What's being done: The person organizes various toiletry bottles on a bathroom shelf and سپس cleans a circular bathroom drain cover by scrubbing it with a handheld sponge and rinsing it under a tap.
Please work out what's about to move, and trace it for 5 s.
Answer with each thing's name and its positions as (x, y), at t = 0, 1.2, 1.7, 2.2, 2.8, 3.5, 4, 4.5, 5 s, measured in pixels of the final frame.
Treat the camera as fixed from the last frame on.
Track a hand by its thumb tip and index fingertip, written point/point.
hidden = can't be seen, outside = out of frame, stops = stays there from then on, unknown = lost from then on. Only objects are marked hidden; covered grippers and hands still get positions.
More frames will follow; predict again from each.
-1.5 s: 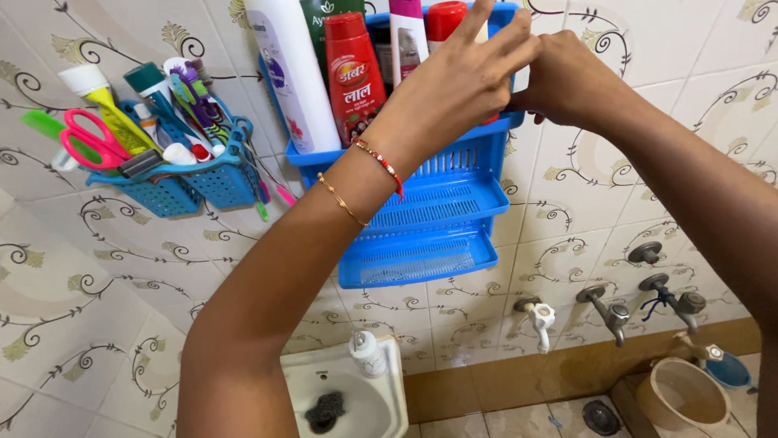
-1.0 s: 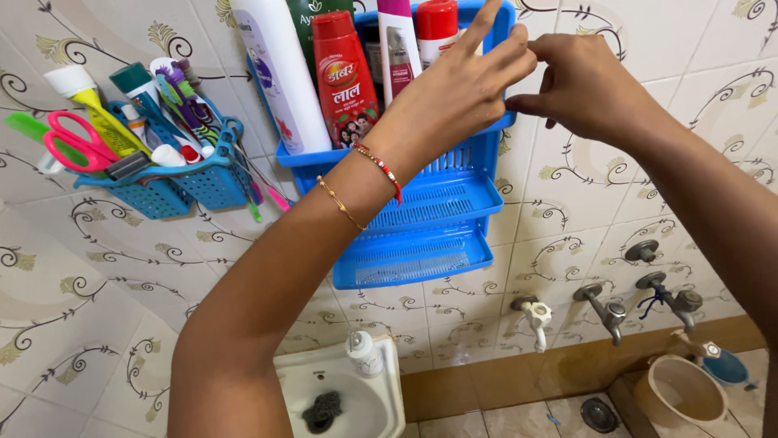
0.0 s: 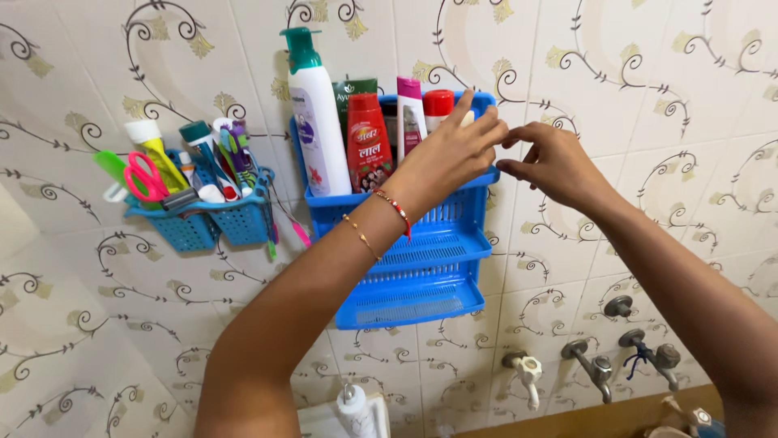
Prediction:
left hand: (472, 153)/(472, 143) outside outside outside outside outside outside outside outside
right hand: (503, 168)/(509, 145) outside outside outside outside outside outside outside outside

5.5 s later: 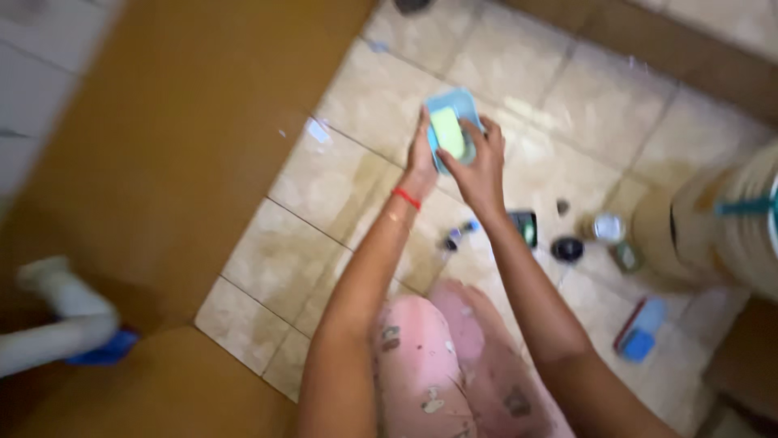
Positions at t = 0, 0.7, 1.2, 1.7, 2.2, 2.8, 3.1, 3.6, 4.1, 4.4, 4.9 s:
left hand: (425, 107)/(454, 106) (195, 85)/(304, 48) outside outside outside outside outside outside outside outside outside
right hand: (441, 148)/(462, 118) (241, 120)/(267, 21) outside unknown

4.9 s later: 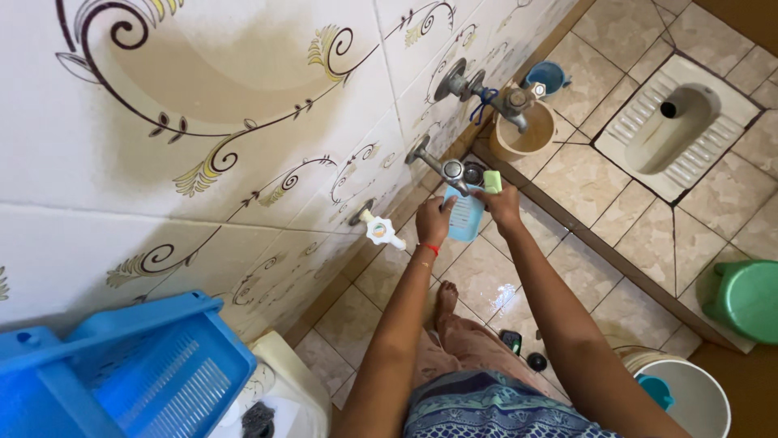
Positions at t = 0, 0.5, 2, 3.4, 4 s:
pale green soap bar: (492, 181) (489, 191) (497, 199) (499, 210) (467, 144)
left hand: (456, 201)/(445, 210) (443, 191)/(443, 204) (459, 192)/(472, 191) (451, 193)/(474, 193) (445, 191)/(470, 191)
right hand: (472, 192)/(479, 193) (471, 195)/(473, 196) (481, 202)/(478, 203) (485, 213)/(479, 213) (451, 149)/(447, 148)

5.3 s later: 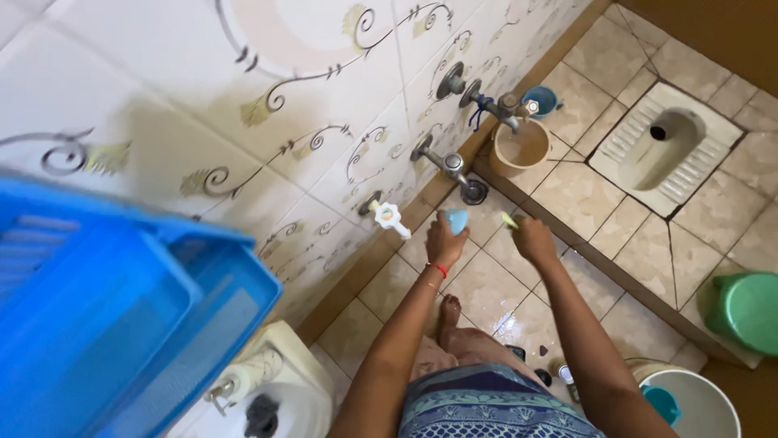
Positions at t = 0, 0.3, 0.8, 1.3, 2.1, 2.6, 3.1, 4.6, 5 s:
light blue soap dish: (455, 221) (455, 227) (422, 250) (411, 260) (409, 262) (410, 263) (412, 260) (382, 258) (374, 249)
pale green soap bar: (509, 220) (486, 214) (423, 240) (420, 249) (414, 255) (415, 256) (418, 253) (391, 247) (386, 238)
left hand: (471, 229)/(450, 213) (442, 222)/(459, 218) (367, 265)/(409, 244) (355, 293)/(395, 260) (344, 287)/(375, 259) (346, 286)/(377, 258) (353, 284)/(381, 257) (306, 304)/(344, 258) (310, 305)/(349, 260)
right hand: (507, 225)/(503, 224) (479, 237)/(484, 226) (428, 275)/(428, 258) (394, 329)/(400, 262) (396, 282)/(402, 277) (387, 277)/(394, 267) (394, 270)/(401, 265) (453, 268)/(449, 251) (357, 341)/(343, 271)

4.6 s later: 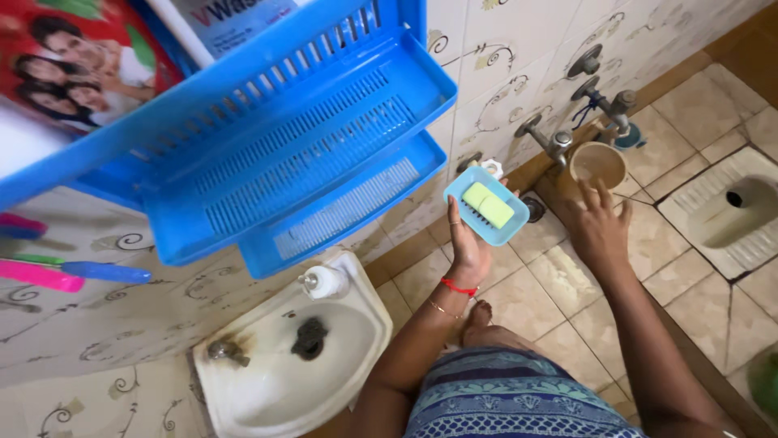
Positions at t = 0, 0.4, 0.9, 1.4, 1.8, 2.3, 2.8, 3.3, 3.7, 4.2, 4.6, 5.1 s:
light blue soap dish: (486, 206) (483, 195) (507, 189) (409, 44) (350, 49) (354, 56) (336, 68) (381, 66) stops
pale green soap bar: (487, 204) (487, 195) (503, 189) (403, 46) (348, 49) (352, 59) (336, 70) (387, 64) stops
left hand: (449, 196)/(484, 173) (450, 200)/(486, 177) (413, 214)/(455, 183) (386, 213)/(426, 193) (382, 216)/(419, 198) (384, 215)/(421, 201) (388, 211)/(424, 199) (430, 229)/(460, 227) (496, 297)/(515, 303) (536, 347)/(550, 354) (519, 368)/(526, 371) (486, 348)/(491, 349)
right hand: (563, 219)/(563, 204) (488, 236)/(498, 171) (517, 236)/(495, 148) (442, 120)/outside (381, 108)/(290, 17) (390, 121)/(295, 29) (378, 116)/(305, 34) (611, 179)/(593, 180) (599, 370)/(621, 343) outside outside/(552, 432) (514, 388)/(540, 383)

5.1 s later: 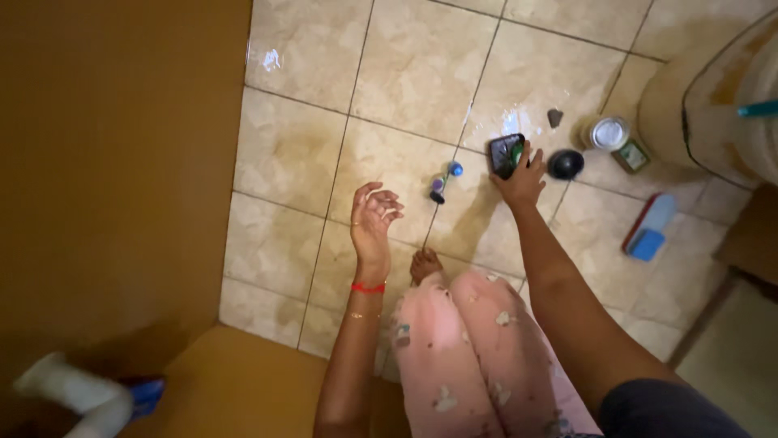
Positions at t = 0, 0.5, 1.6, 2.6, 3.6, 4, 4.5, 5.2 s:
left hand: (361, 198)/(380, 186) (386, 194)/(404, 182) unknown

